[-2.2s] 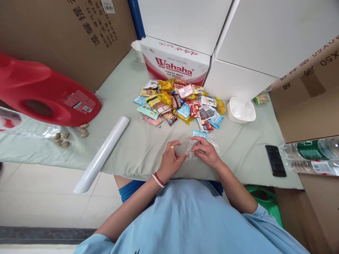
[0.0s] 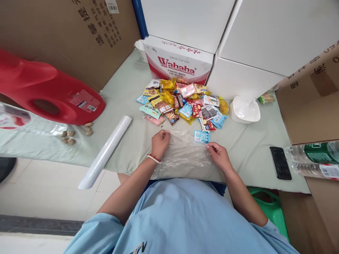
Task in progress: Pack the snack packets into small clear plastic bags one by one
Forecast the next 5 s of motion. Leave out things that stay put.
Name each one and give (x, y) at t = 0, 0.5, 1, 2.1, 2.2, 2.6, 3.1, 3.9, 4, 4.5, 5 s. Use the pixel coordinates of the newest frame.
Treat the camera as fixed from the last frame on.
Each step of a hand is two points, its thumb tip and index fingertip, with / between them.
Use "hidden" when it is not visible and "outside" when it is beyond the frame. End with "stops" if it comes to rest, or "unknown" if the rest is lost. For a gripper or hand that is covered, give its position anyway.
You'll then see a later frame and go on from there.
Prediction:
clear plastic bag: (184, 150) (178, 154) (172, 154) (179, 152) (180, 159) stops
brown snack packet: (164, 107) (164, 107) (164, 107) (164, 107) (164, 107) (161, 108) (179, 138) (180, 149) stops
blue snack packet: (186, 110) (186, 110) (186, 110) (186, 110) (186, 110) (186, 110) (186, 110) (186, 110) (186, 110) (193, 116) (181, 147)
left hand: (170, 133)/(169, 138) (159, 133)/(163, 140) (155, 135)/(158, 141) (167, 149)/(168, 137) stops
right hand: (206, 147)/(204, 149) (194, 144)/(192, 142) (187, 147)/(187, 146) (214, 169)/(208, 167) (208, 152)/(203, 153) (159, 110)/(163, 106) (187, 137)/(179, 134) (182, 137)/(179, 133) (183, 122)/(185, 116) (197, 114)/(194, 114) (190, 148)/(182, 147)

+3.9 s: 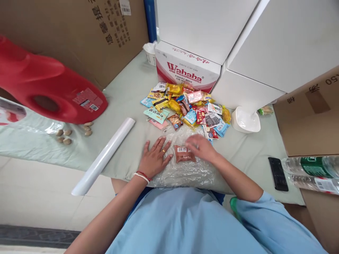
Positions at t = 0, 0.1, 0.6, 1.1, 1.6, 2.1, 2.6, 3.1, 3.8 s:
blue snack packet: (190, 117) (190, 117) (198, 123) (184, 152) (181, 155) (182, 152) (184, 154) (187, 154) (188, 154)
left hand: (171, 154)/(171, 142) (171, 154)/(171, 142) (171, 154)/(171, 142) (171, 154)/(171, 142) (171, 154)/(171, 142) (171, 154)/(171, 142) (171, 154)/(171, 142) (162, 155)/(163, 142) (163, 164)/(163, 166)
right hand: (186, 143)/(183, 138) (187, 127)/(189, 121) (203, 121)/(199, 120) (194, 155)/(186, 153) (183, 164)/(177, 150) (184, 161)/(178, 147) (185, 161)/(180, 148) (191, 166)/(187, 152) (211, 164)/(210, 168)

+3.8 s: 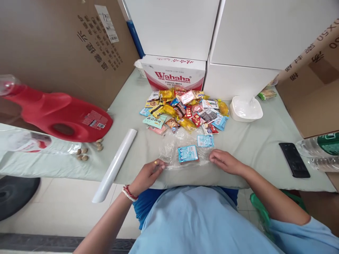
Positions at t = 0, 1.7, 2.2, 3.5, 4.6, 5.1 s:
clear plastic bag: (186, 159) (173, 154) (184, 155) (181, 152) (267, 112) (265, 109)
brown snack packet: (188, 160) hidden hidden hidden (265, 111) hidden
blue snack packet: (188, 153) (183, 153) (185, 153) (182, 151) (263, 118) hidden
right hand: (211, 159)/(212, 163) (191, 162)/(180, 162) (190, 162)/(188, 165) (188, 148)/(184, 148) (270, 110)/(271, 113) unknown

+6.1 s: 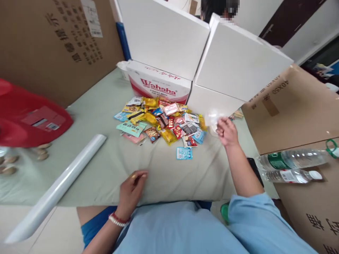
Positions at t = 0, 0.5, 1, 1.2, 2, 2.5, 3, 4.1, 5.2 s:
clear plastic bag: (215, 120) (170, 171) (176, 166) (176, 170) (178, 168) (177, 171) (169, 171) (173, 171) (173, 175)
left hand: (146, 175)/(148, 175) (172, 174)/(167, 176) (172, 173)/(170, 175) (174, 171)/(171, 174) (169, 165)/(169, 169) (161, 163)/(156, 175) (158, 164)/(159, 175) (158, 172)/(157, 174) (154, 167)/(158, 169)
right hand: (217, 123)/(217, 123) (174, 179)/(173, 172) (178, 173)/(180, 171) (182, 169)/(182, 169) (192, 162)/(191, 163) (196, 159)/(196, 160) (177, 169)/(177, 169) (160, 163)/(160, 160) (178, 161)/(176, 159)

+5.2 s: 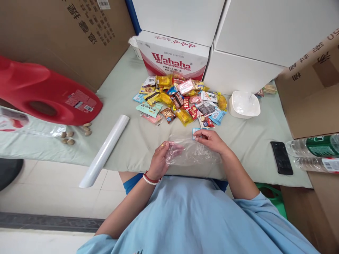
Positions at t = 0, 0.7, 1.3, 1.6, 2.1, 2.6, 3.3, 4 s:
clear plastic bag: (190, 152) (186, 154) (185, 150) (181, 147) (184, 145) (182, 148) (177, 151) (180, 152)
left hand: (170, 143)/(175, 146) (172, 140)/(179, 140) (164, 136)/(176, 139) (173, 139)/(176, 141) (176, 141)/(173, 145) (177, 141)/(174, 145) (146, 155)/(147, 153) (157, 137)/(156, 142)
right hand: (194, 139)/(192, 137) (186, 142)/(183, 140) (183, 135)/(181, 136) (182, 134)/(180, 135) (182, 135)/(180, 136) (182, 142)/(179, 141) (208, 157)/(201, 158) (207, 144)/(206, 146)

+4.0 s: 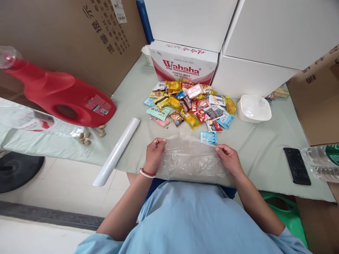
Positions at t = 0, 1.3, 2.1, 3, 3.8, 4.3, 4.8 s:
clear plastic bag: (190, 155) (189, 155) (179, 158) stops
pink wafer packet: (194, 91) (194, 91) (194, 91) (202, 100) (186, 155) stops
small pink snack packet: (203, 103) (203, 103) (203, 103) (203, 103) (203, 103) (201, 104) (184, 150)
left hand: (166, 139)/(165, 145) (174, 145)/(173, 134) (168, 147)/(169, 135) stops
right hand: (216, 148)/(215, 151) (207, 138)/(207, 140) (209, 121)/(207, 121) (203, 105)/(203, 102) (194, 139)/(191, 134) (203, 105)/(204, 102) (189, 149)/(186, 144)

